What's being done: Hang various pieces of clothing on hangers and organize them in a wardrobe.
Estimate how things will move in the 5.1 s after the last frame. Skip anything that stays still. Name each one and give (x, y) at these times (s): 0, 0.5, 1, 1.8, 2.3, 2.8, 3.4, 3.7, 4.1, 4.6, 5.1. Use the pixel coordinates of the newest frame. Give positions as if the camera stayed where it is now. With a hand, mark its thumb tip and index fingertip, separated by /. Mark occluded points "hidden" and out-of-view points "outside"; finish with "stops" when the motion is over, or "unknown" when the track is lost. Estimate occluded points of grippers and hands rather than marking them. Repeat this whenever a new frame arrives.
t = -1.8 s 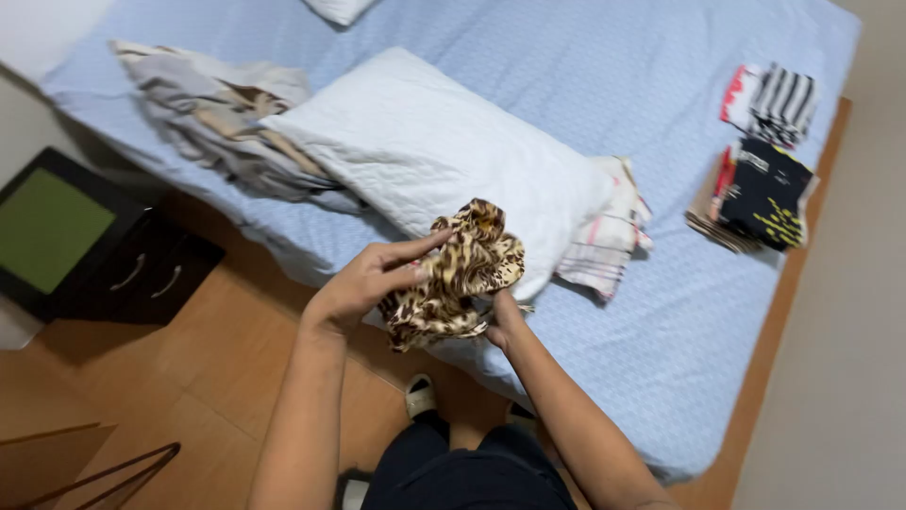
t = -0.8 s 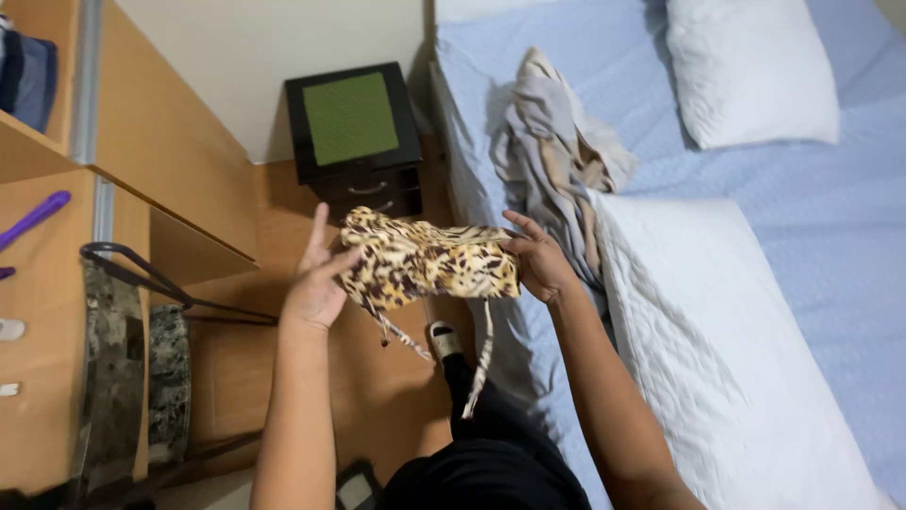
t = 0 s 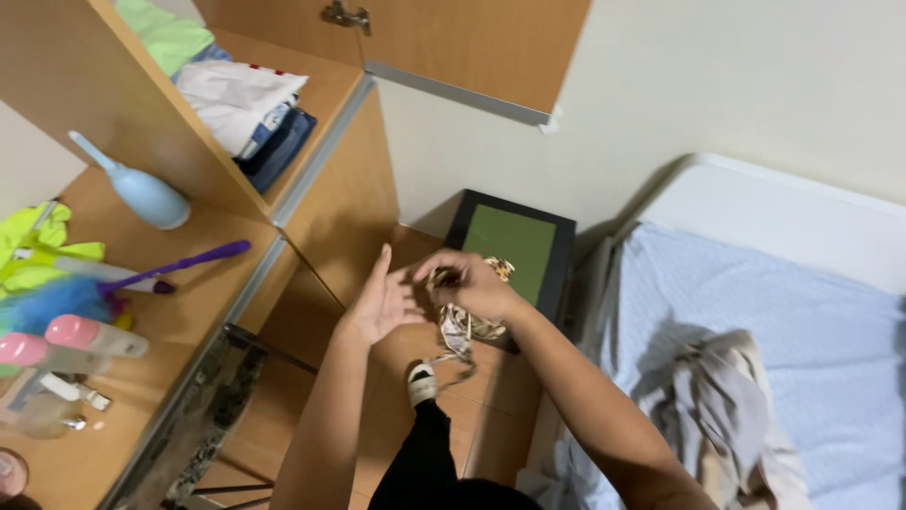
leopard-print garment: (470, 300) (330, 216) (223, 86) outside outside outside outside outside outside outside outside
left hand: (386, 249)/(432, 268) (321, 173)/(327, 154) (177, 26)/(166, 3) outside outside outside outside outside outside outside outside
right hand: (437, 297)/(420, 279) (334, 158)/(317, 155) outside outside outside outside outside outside outside outside outside

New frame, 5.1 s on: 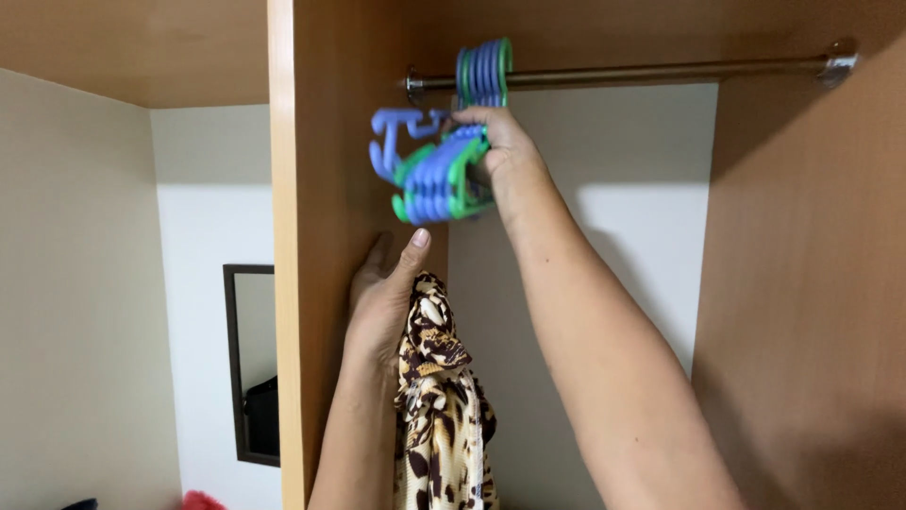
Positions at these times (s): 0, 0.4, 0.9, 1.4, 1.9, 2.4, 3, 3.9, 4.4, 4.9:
leopard-print garment: (442, 397) (447, 411) (477, 442) (489, 497) outside hidden hidden hidden hidden hidden
bunch of blue and green hangers: (439, 163) (508, 178) (553, 196) (588, 361) (494, 502) outside hidden hidden hidden hidden
green plastic hanger: (470, 167) (535, 170) (586, 186) (623, 350) (550, 484) outside outside hidden hidden hidden
left hand: (425, 236)/(387, 238) (436, 252)/(404, 247) (474, 283)/(441, 262) (499, 339)/(479, 306) (472, 444)/(473, 399) outside unknown
right hand: (456, 110)/(454, 117) (499, 115)/(476, 128) (542, 125)/(513, 119) (579, 326)/(556, 288) (505, 459)/(499, 428) outside unknown

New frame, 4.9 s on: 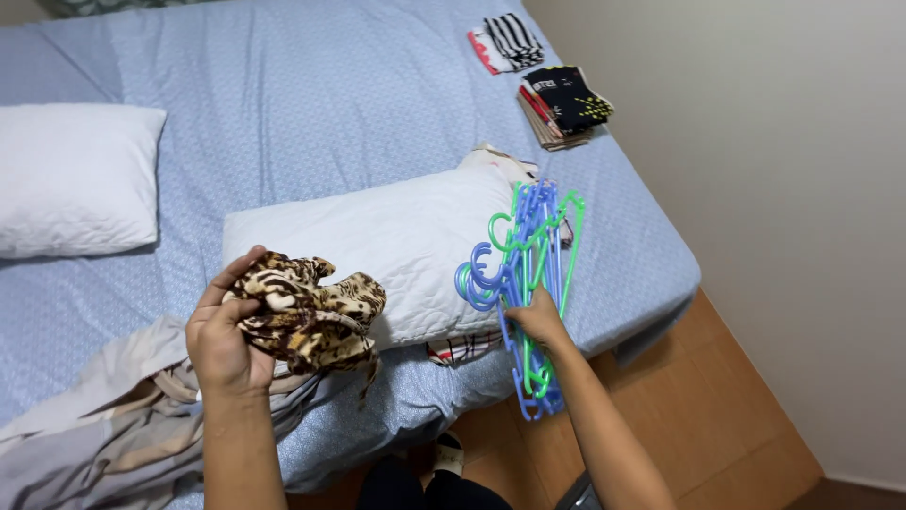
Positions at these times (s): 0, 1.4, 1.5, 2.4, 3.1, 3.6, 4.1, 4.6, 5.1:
leopard-print garment: (309, 315) (493, 223) stops
bunch of blue and green hangers: (527, 290) (516, 215) (512, 212) (542, 191) stops
green plastic hanger: (549, 269) (529, 206) (529, 200) (556, 167) stops
white quilted pillow: (375, 255) (375, 255) (271, 280) (377, 200) (246, 93) stops
plaid and polka-dot cloth: (503, 167) (503, 167) (503, 167) (503, 167) (503, 167) (447, 248) (265, 233) (246, 302) (246, 302)
left hand: (254, 304)/(252, 257) (398, 259)/(398, 255) (371, 277)/(366, 274) (289, 276)/(303, 258) (322, 282)/(316, 284) (370, 326)/(370, 338) (233, 284)/(252, 275) (350, 346)/(328, 347) (463, 310)/(457, 303)
right hand: (507, 311)/(514, 281) (510, 242)/(521, 221) (510, 239)/(523, 220) (453, 183)/(452, 162) (442, 217)/(459, 200) (433, 274)/(445, 275) (294, 245)/(287, 224) (442, 310)/(447, 301) (553, 303)/(551, 299)

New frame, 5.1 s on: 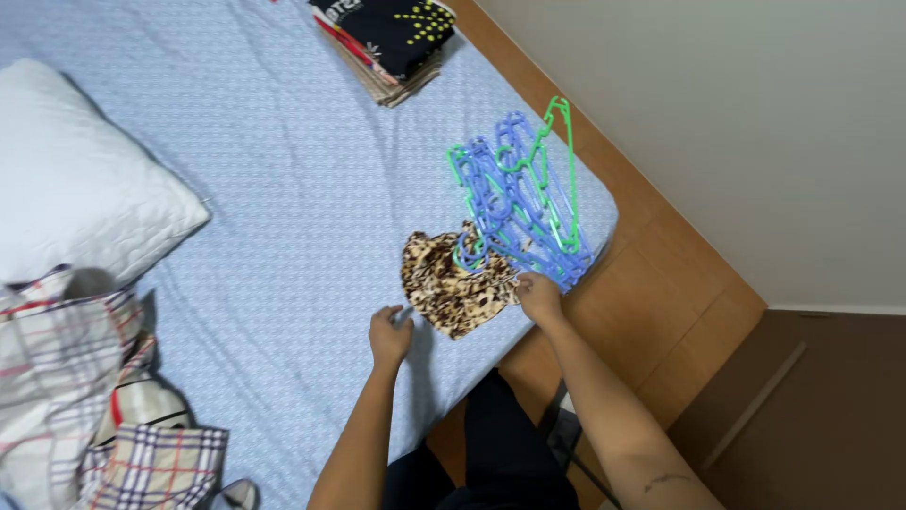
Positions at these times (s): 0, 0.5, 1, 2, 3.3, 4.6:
leopard-print garment: (453, 280) (507, 291) (361, 327) outside (565, 385) outside
green plastic hanger: (555, 170) (607, 159) (521, 203) (265, 411) (639, 122) (495, 78)
left hand: (409, 319)/(399, 307) (446, 301)/(445, 295) (259, 371)/(241, 368) outside (269, 208)/(280, 183) (350, 296)/(381, 171)
right hand: (520, 285)/(517, 277) (556, 246)/(587, 211) (526, 261)/(524, 250) (453, 372)/(430, 341) (559, 179)/(590, 170) (577, 219)/(498, 200)

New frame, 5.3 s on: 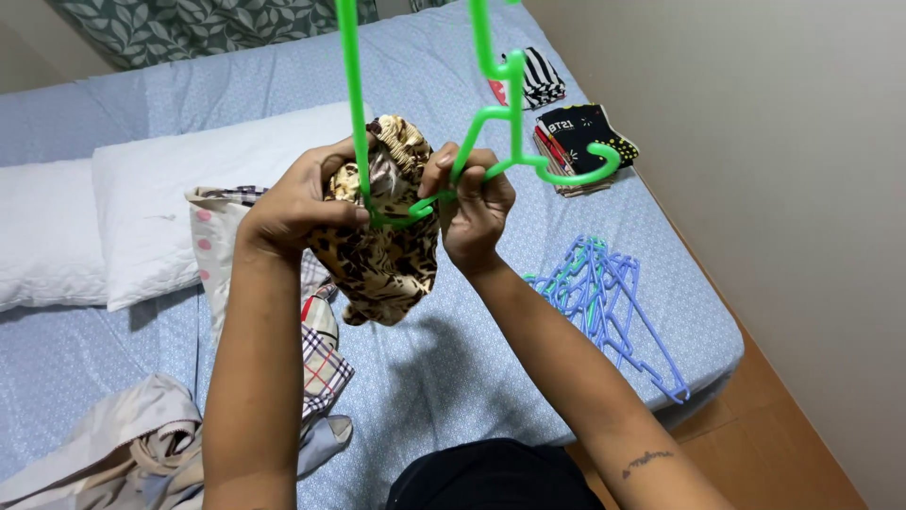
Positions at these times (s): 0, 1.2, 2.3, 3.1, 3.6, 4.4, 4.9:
leopard-print garment: (379, 227) (453, 251) (438, 238) (465, 230) (454, 238) (450, 238) (478, 223)
green plastic hanger: (446, 113) (446, 190) (445, 188) (411, 162) (490, 187) (513, 188) (531, 181)
left hand: (357, 217)/(381, 143) (398, 196)/(408, 171) (381, 183)/(392, 181) (349, 182)/(358, 184) (418, 188)/(425, 180) (271, 116)/(286, 119) (391, 156)/(374, 119)
right hand: (481, 174)/(444, 170) (486, 209)/(476, 200) (535, 260)/(530, 243) (620, 246)/(617, 239) (519, 215)/(517, 180) (554, 213)/(542, 200) (567, 210)/(544, 185)

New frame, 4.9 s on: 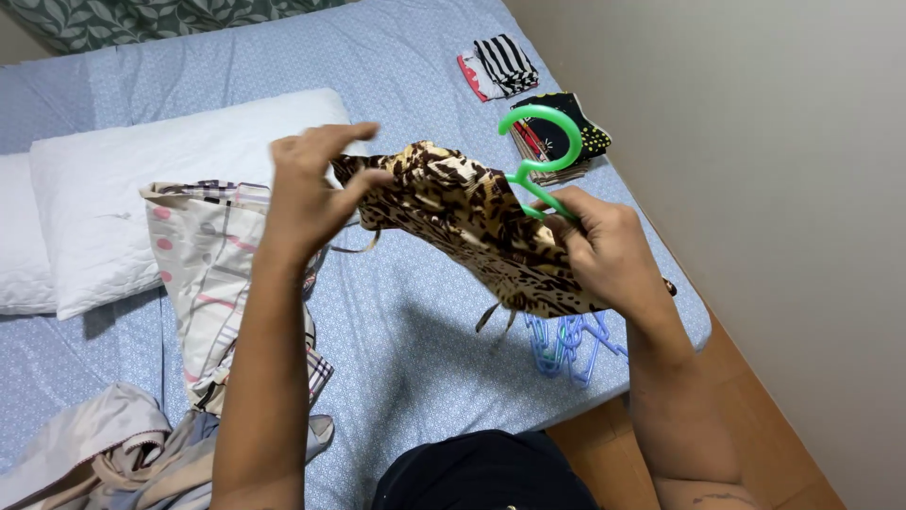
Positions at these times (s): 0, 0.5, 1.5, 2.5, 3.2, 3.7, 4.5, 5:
leopard-print garment: (474, 234) (442, 235) (427, 271) (436, 313) (426, 244) (427, 228) (437, 269) (437, 274)
green plastic hanger: (527, 191) (561, 192) (693, 196) (664, 160) (427, 218) (411, 270) (401, 289) (399, 295)
left hand: (386, 166)/(370, 128) (240, 138)/(252, 132) (345, 256)/(373, 237) (424, 267)/(448, 257) (404, 181)/(407, 186) (341, 162)/(353, 187) (438, 212)/(457, 202) (432, 215)/(453, 212)
right hand: (563, 221)/(540, 196) (594, 220)/(580, 213) (650, 220)/(645, 211) (634, 206)/(629, 205) (495, 298)/(489, 270) (470, 335)/(451, 302) (460, 286)/(456, 257) (462, 271)/(455, 248)

